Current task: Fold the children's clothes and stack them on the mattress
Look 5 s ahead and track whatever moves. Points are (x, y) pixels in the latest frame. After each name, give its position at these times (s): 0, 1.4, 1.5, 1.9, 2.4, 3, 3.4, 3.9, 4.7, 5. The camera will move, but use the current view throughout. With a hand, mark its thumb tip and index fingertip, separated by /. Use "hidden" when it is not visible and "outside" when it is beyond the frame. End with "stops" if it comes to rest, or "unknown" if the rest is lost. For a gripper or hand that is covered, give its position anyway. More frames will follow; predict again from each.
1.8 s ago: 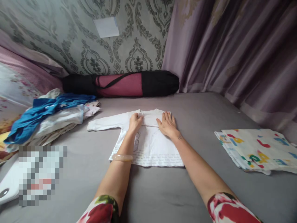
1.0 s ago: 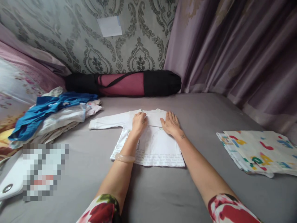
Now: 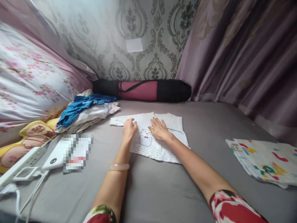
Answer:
left hand: (135, 122)/(135, 120) (115, 115)/(113, 116) (115, 114)/(113, 115) (118, 106)/(114, 107) (135, 101)/(131, 104) (140, 108)/(142, 107) (144, 122)/(145, 114) (144, 122)/(146, 115) (158, 119)/(159, 114) (158, 122)/(158, 117)
right hand: (149, 127)/(151, 120) (140, 119)/(141, 118) (140, 120)/(142, 117) (138, 124)/(141, 114) unknown

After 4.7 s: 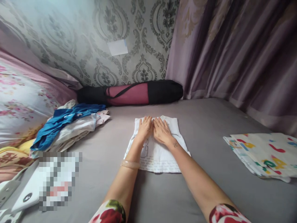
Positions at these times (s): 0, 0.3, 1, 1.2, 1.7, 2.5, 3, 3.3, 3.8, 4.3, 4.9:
left hand: (152, 124)/(153, 118) (153, 126)/(152, 122) (153, 127)/(153, 122) (154, 127)/(152, 121) (149, 124)/(143, 121) (144, 123)/(138, 119) (146, 123)/(140, 118) (149, 125)/(144, 121) (145, 124)/(140, 121) (136, 127)/(135, 121) (138, 124)/(140, 120)
right hand: (154, 128)/(154, 120) (154, 128)/(154, 121) (156, 128)/(157, 121) (156, 127)/(158, 120) (159, 126)/(161, 120) (167, 122)/(174, 118) (163, 121)/(166, 116) (160, 123)/(162, 118) (158, 121)/(163, 116) (141, 124)/(144, 118) (146, 124)/(148, 117)

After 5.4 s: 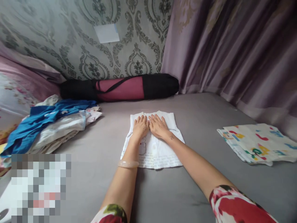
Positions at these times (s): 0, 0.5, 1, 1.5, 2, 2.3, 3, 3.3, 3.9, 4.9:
white long-sleeved baby shirt: (154, 139) (154, 139) (154, 139) (154, 139) (154, 139) (154, 139) (155, 140) (155, 140) (155, 131) (154, 123)
left hand: (148, 121)/(146, 117) (148, 120)/(141, 116) (145, 120)/(139, 116) (143, 120)/(138, 116) (130, 142)/(124, 139) (131, 154)/(125, 143) (119, 161)/(132, 150) (124, 159)/(132, 151) (133, 129)/(135, 127) (133, 117)/(131, 119)
right hand: (151, 123)/(149, 117) (158, 119)/(160, 114) (162, 118)/(164, 113) (157, 130)/(156, 121) (191, 156)/(187, 145) (186, 160)/(183, 146) (192, 156)/(176, 153) (191, 153)/(177, 150) (179, 129)/(173, 125) (174, 115)/(175, 117)

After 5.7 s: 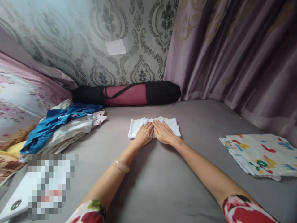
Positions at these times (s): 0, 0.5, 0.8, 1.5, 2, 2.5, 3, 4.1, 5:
left hand: (153, 130)/(155, 124) (153, 126)/(152, 121) (150, 126)/(147, 121) (143, 126)/(139, 121) (141, 126)/(137, 121) (140, 125)/(137, 121) (152, 128)/(149, 122) (151, 126)/(150, 122) (142, 120)/(143, 121)
right hand: (155, 130)/(152, 122) (156, 127)/(154, 121) (158, 125)/(159, 119) (161, 124)/(164, 119) (165, 124)/(169, 119) (165, 123)/(169, 119) (159, 126)/(161, 120) (154, 126)/(155, 121) (147, 127)/(148, 121)

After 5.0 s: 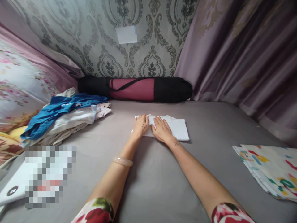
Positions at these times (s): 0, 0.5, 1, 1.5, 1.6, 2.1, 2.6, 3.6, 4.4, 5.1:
left hand: (147, 117)/(148, 118) (153, 120)/(153, 116) (155, 123)/(154, 118) (149, 122)/(145, 116) (148, 122)/(145, 117) (147, 119)/(143, 114) (146, 120)/(143, 116) (155, 124)/(154, 119) (151, 122)/(149, 117) (147, 121)/(144, 116)
right hand: (153, 125)/(154, 118) (159, 122)/(159, 115) (159, 124)/(159, 117) (163, 123)/(165, 117) (163, 123)/(165, 118) (171, 119)/(173, 114) (173, 120)/(175, 116) (157, 125)/(157, 118) (163, 122)/(166, 117) (169, 122)/(171, 118)

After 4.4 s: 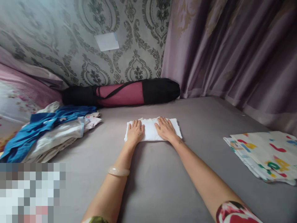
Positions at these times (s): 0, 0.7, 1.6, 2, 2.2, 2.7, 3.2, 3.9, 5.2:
white long-sleeved baby shirt: (153, 129) (153, 129) (152, 128) (154, 128) (155, 127) (157, 164) stops
left hand: (143, 126)/(141, 122) (140, 125)/(137, 121) (135, 124)/(135, 122) (130, 123)/(128, 121) (126, 132)/(125, 130) (119, 189)/(134, 177) (153, 168)/(154, 152) (150, 162)/(149, 148) (137, 160)/(133, 147)
right hand: (156, 124)/(158, 119) (161, 123)/(163, 118) (168, 123)/(167, 120) (176, 121)/(174, 119) (185, 129)/(180, 126) (201, 179)/(184, 175) (158, 165)/(153, 149) (156, 160)/(155, 145) (173, 154)/(174, 141)

